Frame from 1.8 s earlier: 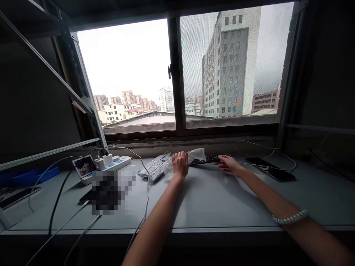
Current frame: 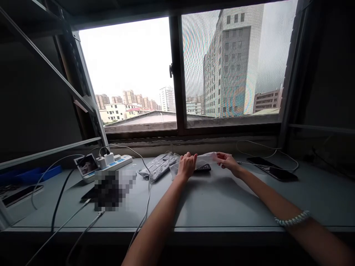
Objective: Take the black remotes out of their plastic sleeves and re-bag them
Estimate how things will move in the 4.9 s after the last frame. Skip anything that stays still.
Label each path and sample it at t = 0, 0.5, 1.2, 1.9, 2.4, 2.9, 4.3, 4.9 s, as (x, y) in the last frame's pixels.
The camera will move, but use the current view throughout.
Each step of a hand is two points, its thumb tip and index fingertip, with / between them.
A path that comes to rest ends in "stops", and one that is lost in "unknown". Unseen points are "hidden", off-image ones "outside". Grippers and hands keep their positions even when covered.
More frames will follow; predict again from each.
clear plastic sleeve: (200, 159) (200, 159) (207, 161) (211, 154) (224, 159) (238, 164) stops
left hand: (196, 155)/(195, 164) (196, 157)/(194, 162) (194, 155)/(192, 164) (181, 152)/(182, 152) (182, 157)/(183, 159) (179, 155)/(180, 157) (171, 159)/(172, 161) (177, 162)/(176, 163)
right hand: (213, 158)/(211, 157) (212, 159)/(211, 157) (219, 152)/(222, 148) (223, 153)/(224, 153) unknown

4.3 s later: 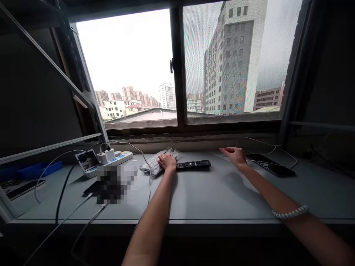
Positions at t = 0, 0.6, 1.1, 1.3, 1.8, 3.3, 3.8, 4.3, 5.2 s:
black remote control: (156, 160) (156, 160) (156, 160) (156, 160) (158, 160) (183, 155) (181, 156) (182, 156) (188, 155)
clear plastic sleeve: (157, 158) (157, 158) (157, 158) (157, 158) (160, 158) (191, 152) (190, 153) (190, 153) (193, 153)
left hand: (171, 155)/(172, 157) (177, 158)/(176, 159) (178, 158)/(174, 156) (178, 158)/(173, 156) (176, 160)/(173, 157) (193, 156)/(200, 147) (192, 157)/(196, 147) (192, 156)/(196, 148) (196, 156)/(204, 147)
right hand: (219, 149)/(222, 152) (211, 160)/(213, 160) (207, 167)/(203, 163) (209, 166)/(205, 162) (210, 165)/(207, 163) (214, 150)/(212, 150) (214, 152)/(209, 151) (213, 155)/(208, 153) (210, 155)/(211, 156)

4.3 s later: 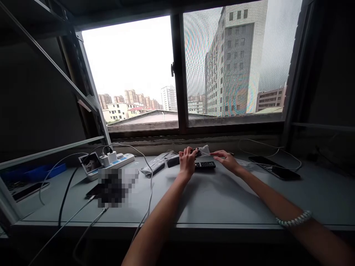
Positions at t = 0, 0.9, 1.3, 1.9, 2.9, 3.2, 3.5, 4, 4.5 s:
black remote control: (183, 158) (190, 157) (190, 157) (190, 158) (193, 159) (193, 159) (193, 159) (194, 160) (195, 155)
left hand: (193, 158)/(198, 150) (198, 159)/(205, 149) (198, 159)/(205, 149) (198, 160)/(204, 150) (201, 161)/(209, 151) (201, 161)/(208, 151) (201, 161)/(207, 151) (204, 162)/(210, 153) (198, 158)/(206, 150)

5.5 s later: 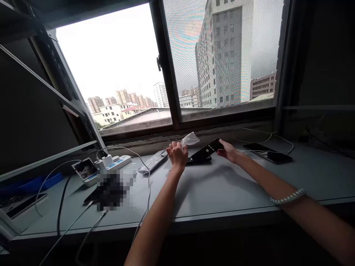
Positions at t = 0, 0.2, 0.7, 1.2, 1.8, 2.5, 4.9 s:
black remote control: (206, 151) (201, 156) (199, 159) (199, 159) (198, 159) stops
clear plastic sleeve: (186, 141) (187, 145) (185, 153) (186, 154) (185, 152) (195, 147) (216, 149)
left hand: (184, 146)/(182, 148) (184, 149)/(182, 151) (184, 156)/(179, 156) (185, 158)/(182, 157) (184, 156)/(180, 153) (191, 155)/(193, 149) (174, 147)/(178, 152)
right hand: (220, 140)/(218, 143) (212, 145)/(211, 149) (208, 153)/(208, 154) (209, 160)/(208, 155) (210, 160)/(209, 154) (208, 147)/(207, 147) (227, 154)/(223, 155)

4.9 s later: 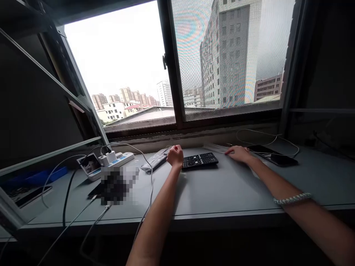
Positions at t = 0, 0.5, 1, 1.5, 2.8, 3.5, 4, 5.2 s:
right hand: (230, 154)/(226, 155) (234, 148)/(227, 146) (233, 154)/(224, 151) (228, 155)/(226, 155) (230, 153)/(229, 153) (231, 155)/(228, 154) (232, 148)/(229, 149) (227, 152)/(227, 153)

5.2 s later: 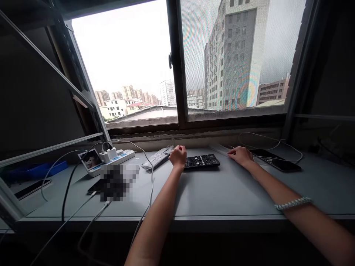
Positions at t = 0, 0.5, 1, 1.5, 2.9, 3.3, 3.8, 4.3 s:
black remote in plastic sleeve: (159, 161) (159, 161) (159, 161) (159, 161) (162, 161) (167, 156) (192, 154) (187, 155)
left hand: (181, 146)/(184, 152) (182, 147)/(184, 151) (183, 149)/(185, 154) (174, 152)/(169, 150) (169, 158)/(167, 156) (172, 154)/(173, 147) (197, 158)/(202, 147) (196, 157)/(197, 147)
right hand: (229, 154)/(229, 155) (228, 155)/(229, 159) (222, 155)/(222, 152) (221, 153)/(223, 149) (228, 157)/(232, 154) (222, 146)/(224, 145) (216, 145)/(213, 146) (215, 145)/(213, 149)

